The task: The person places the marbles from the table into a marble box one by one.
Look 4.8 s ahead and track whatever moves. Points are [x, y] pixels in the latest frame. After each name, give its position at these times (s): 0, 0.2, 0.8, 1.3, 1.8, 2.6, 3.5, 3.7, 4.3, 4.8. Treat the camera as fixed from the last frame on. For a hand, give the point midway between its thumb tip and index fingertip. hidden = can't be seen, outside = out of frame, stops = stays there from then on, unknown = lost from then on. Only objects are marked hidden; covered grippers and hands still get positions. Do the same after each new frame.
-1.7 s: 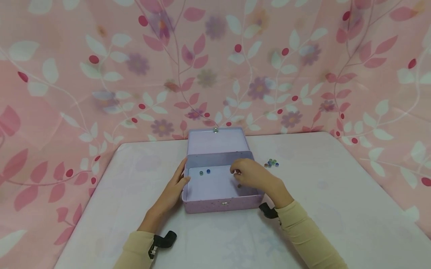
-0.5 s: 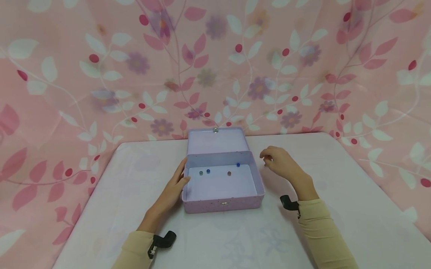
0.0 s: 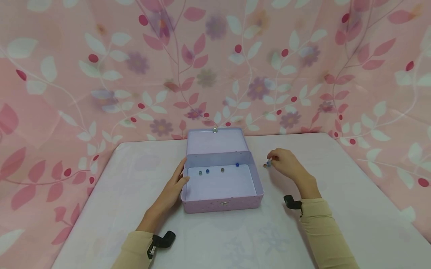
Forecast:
dark blue glass marble: hidden hidden [276, 164] [277, 164] [277, 165] hidden [255, 161] [251, 163] [239, 174] [235, 182]
right hand: [271, 160] [274, 161] [276, 165] [276, 168] [276, 168] [268, 161] [250, 164] [246, 166] [234, 177] [232, 186]

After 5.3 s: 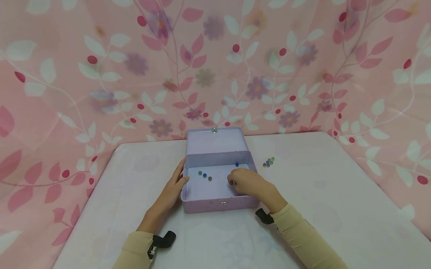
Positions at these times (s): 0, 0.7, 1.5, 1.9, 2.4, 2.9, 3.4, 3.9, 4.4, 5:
dark blue glass marble: [234, 183] [222, 178] [207, 172] stops
right hand: [232, 186] [230, 183] [240, 166] [248, 159] [258, 158] [263, 162] [263, 166] [264, 168] [265, 170] [265, 164]

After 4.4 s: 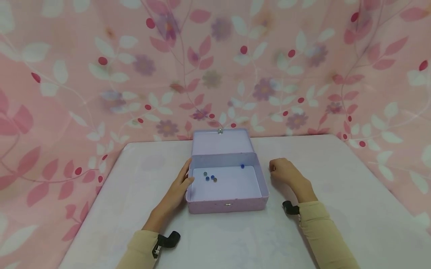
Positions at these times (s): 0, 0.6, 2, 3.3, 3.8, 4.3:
brown glass marble: [272, 169] [272, 164] [258, 162] [235, 181] [236, 184] [230, 181]
right hand: [272, 173] [271, 167] [254, 164] [233, 184] stops

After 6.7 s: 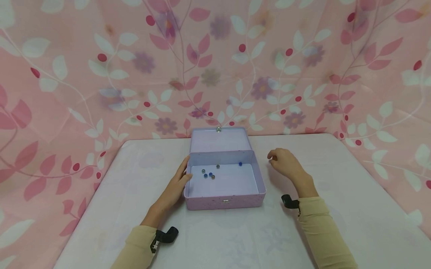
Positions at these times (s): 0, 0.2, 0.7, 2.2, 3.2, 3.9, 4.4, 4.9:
blue-grey glass marble: hidden hidden [273, 164] [271, 162] [250, 159] [234, 171] [230, 178] [230, 174]
right hand: [269, 160] [272, 161] [275, 164] [271, 164] [247, 163] [234, 178] [232, 185] [232, 183]

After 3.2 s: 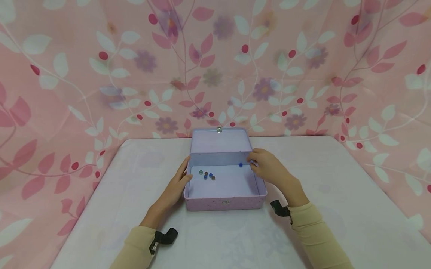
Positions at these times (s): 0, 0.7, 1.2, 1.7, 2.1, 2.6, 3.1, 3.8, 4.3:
blue-grey glass marble: [253, 162] [238, 174] [234, 182] [222, 176] [212, 172] stops
right hand: [248, 165] [234, 179] [233, 187] [232, 184] [234, 174] [249, 161] [266, 157] [277, 164] [277, 167]

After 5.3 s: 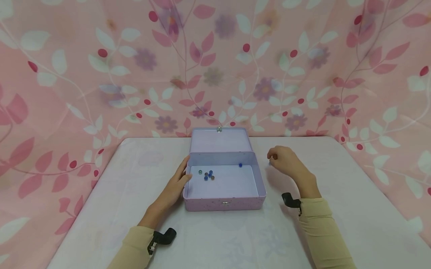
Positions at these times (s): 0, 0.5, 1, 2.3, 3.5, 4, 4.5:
grey-green glass marble: [273, 158] [262, 157] [248, 164] [235, 182] [238, 185] stops
right hand: [269, 160] [258, 160] [244, 167] [235, 187] [248, 160] [261, 156] [267, 160]

